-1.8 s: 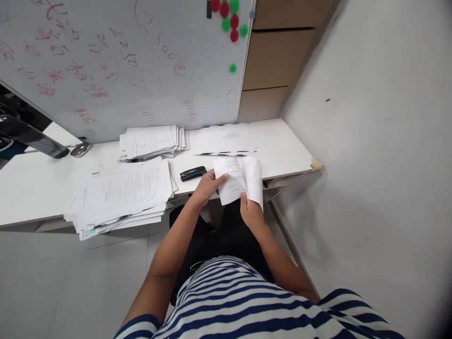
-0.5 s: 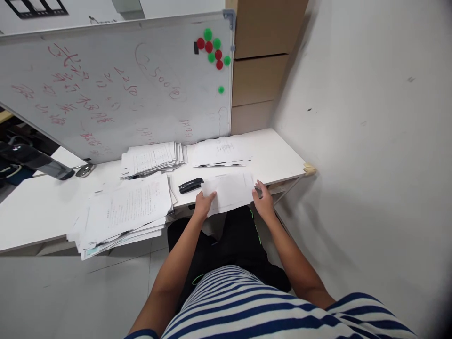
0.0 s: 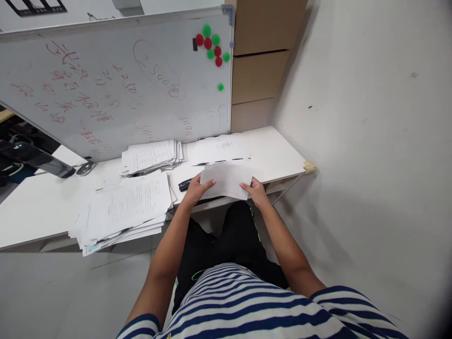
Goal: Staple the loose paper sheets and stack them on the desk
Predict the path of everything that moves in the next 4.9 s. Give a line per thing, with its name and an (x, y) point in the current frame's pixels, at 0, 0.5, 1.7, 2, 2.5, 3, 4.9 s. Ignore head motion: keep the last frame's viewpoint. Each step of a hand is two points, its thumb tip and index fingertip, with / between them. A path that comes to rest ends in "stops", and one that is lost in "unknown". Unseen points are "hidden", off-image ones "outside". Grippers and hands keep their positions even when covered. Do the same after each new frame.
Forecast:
black stapler: (187, 185) (187, 185) (196, 187) stops
small white paper sheets: (226, 181) (224, 174) (229, 196) (221, 199) (221, 197) (223, 196) (146, 157)
left hand: (216, 180)/(212, 176) (214, 175)/(213, 175) (201, 190)/(196, 185) (198, 193)/(196, 186) (198, 165)/(197, 172) (209, 174)/(205, 180) (201, 184)/(198, 188)
right hand: (241, 183)/(241, 179) (236, 178)/(236, 177) (240, 204)/(241, 203) (233, 205)/(234, 202) (234, 199)/(234, 199) (235, 199)/(235, 201) (166, 152)/(168, 146)

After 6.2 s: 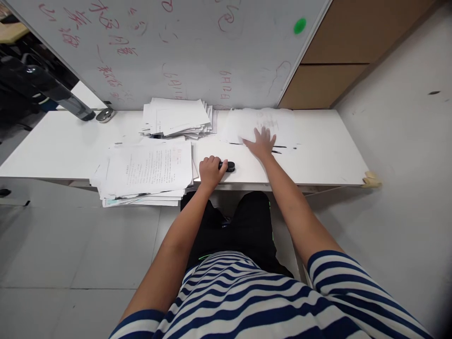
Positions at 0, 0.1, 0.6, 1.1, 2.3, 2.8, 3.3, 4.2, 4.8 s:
large white paper sheets: (261, 127) (260, 127) (261, 127) (265, 111) (296, 120) (278, 140) (263, 151) (272, 197) (260, 199)
left hand: (225, 161)/(221, 165) (225, 161)/(221, 165) (226, 161)/(221, 166) (223, 158)/(218, 161) (255, 131)/(246, 124) (254, 150)/(249, 149) (245, 155)/(241, 155) (223, 167)/(220, 161) (224, 173)/(220, 164)
right hand: (244, 140)/(255, 129) (245, 139)/(255, 129) (250, 139)/(253, 130) (269, 127)/(267, 122) (310, 153)/(298, 138) (281, 158)/(276, 157) (290, 189)/(281, 177) (302, 214)/(299, 210) (291, 211)/(288, 208)

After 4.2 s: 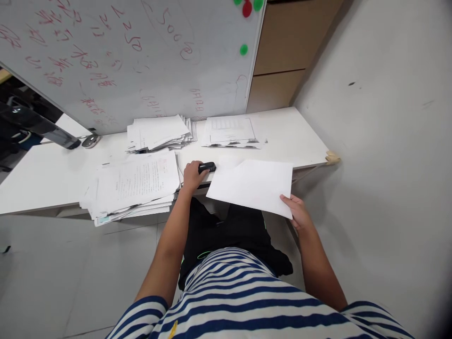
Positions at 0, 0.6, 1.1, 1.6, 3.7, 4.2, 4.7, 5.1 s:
large white paper sheets: (252, 186) (243, 190) (240, 193) (238, 194) (138, 181) stops
small sheets with printed table: (230, 129) (230, 129) (230, 129) (230, 129) (230, 129) (230, 128) (222, 121) (225, 119)
left hand: (207, 169)/(203, 164) (208, 173)/(203, 167) (219, 147)/(214, 155) (220, 149)/(217, 153) (210, 165)/(206, 167) stops
right hand: (279, 195)/(279, 194) (270, 195)/(269, 194) (268, 197)/(265, 196) (265, 202)/(261, 200) (191, 146)/(193, 141) (218, 135)/(227, 128) (232, 133)/(235, 124) (232, 129)/(236, 124)

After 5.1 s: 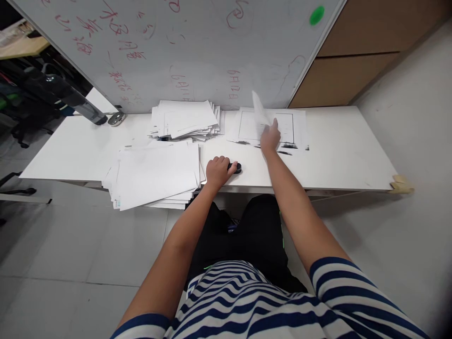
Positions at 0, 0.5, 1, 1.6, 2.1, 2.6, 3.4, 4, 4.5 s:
small sheets with printed table: (261, 112) (254, 125) (251, 119) (286, 109) (285, 114) (278, 107) (253, 172) (263, 185) (266, 193)
left hand: (234, 162)/(228, 168) (235, 163)/(228, 168) (234, 162)/(228, 168) (234, 163)/(228, 168) (255, 127)/(252, 125) (252, 113)/(250, 114) (237, 186)/(233, 188) (250, 191)/(248, 190) (249, 201)/(246, 197)
right hand: (268, 125)/(273, 119) (247, 134)/(259, 122) (257, 128)/(260, 122) (278, 123)/(279, 123) (274, 119)/(285, 118) (277, 119)/(272, 119) (275, 186)/(270, 167) (263, 204)/(252, 192) (295, 203)/(291, 195)

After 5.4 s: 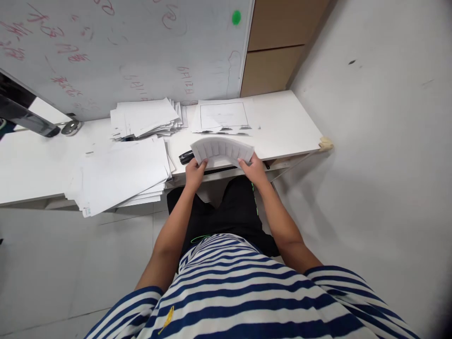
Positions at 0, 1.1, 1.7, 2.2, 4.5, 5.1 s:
black stapler: (188, 156) (197, 159) (199, 157) (196, 160) hidden (205, 162)
small sheets with printed table: (222, 150) (231, 170) (219, 171) (224, 168) (121, 119) (143, 114)
left hand: (207, 159)/(207, 159) (200, 161)/(197, 155) (201, 141)/(201, 144) (212, 143)/(207, 139) unknown
right hand: (239, 159)/(242, 155) (247, 177)/(250, 172) (240, 174)/(239, 174) (245, 167)/(244, 168) (149, 123)/(151, 127) (203, 122)/(208, 108)

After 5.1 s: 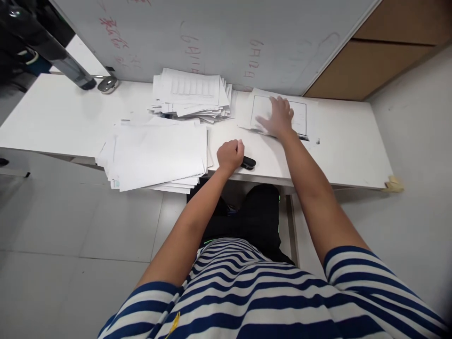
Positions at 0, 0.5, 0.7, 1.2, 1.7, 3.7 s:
black stapler: (244, 162) (241, 160) (241, 160) (241, 159) (242, 160) (236, 157)
left hand: (240, 140)/(238, 151) (237, 138)/(237, 150) (237, 137)/(237, 150) (236, 138)/(236, 150) (237, 139)/(237, 151) (270, 111)/(262, 107)
right hand: (255, 114)/(265, 98) (272, 119)/(274, 114) (277, 117)/(274, 114) (261, 124)/(273, 112) (268, 119)/(273, 113) (283, 112)/(278, 107)

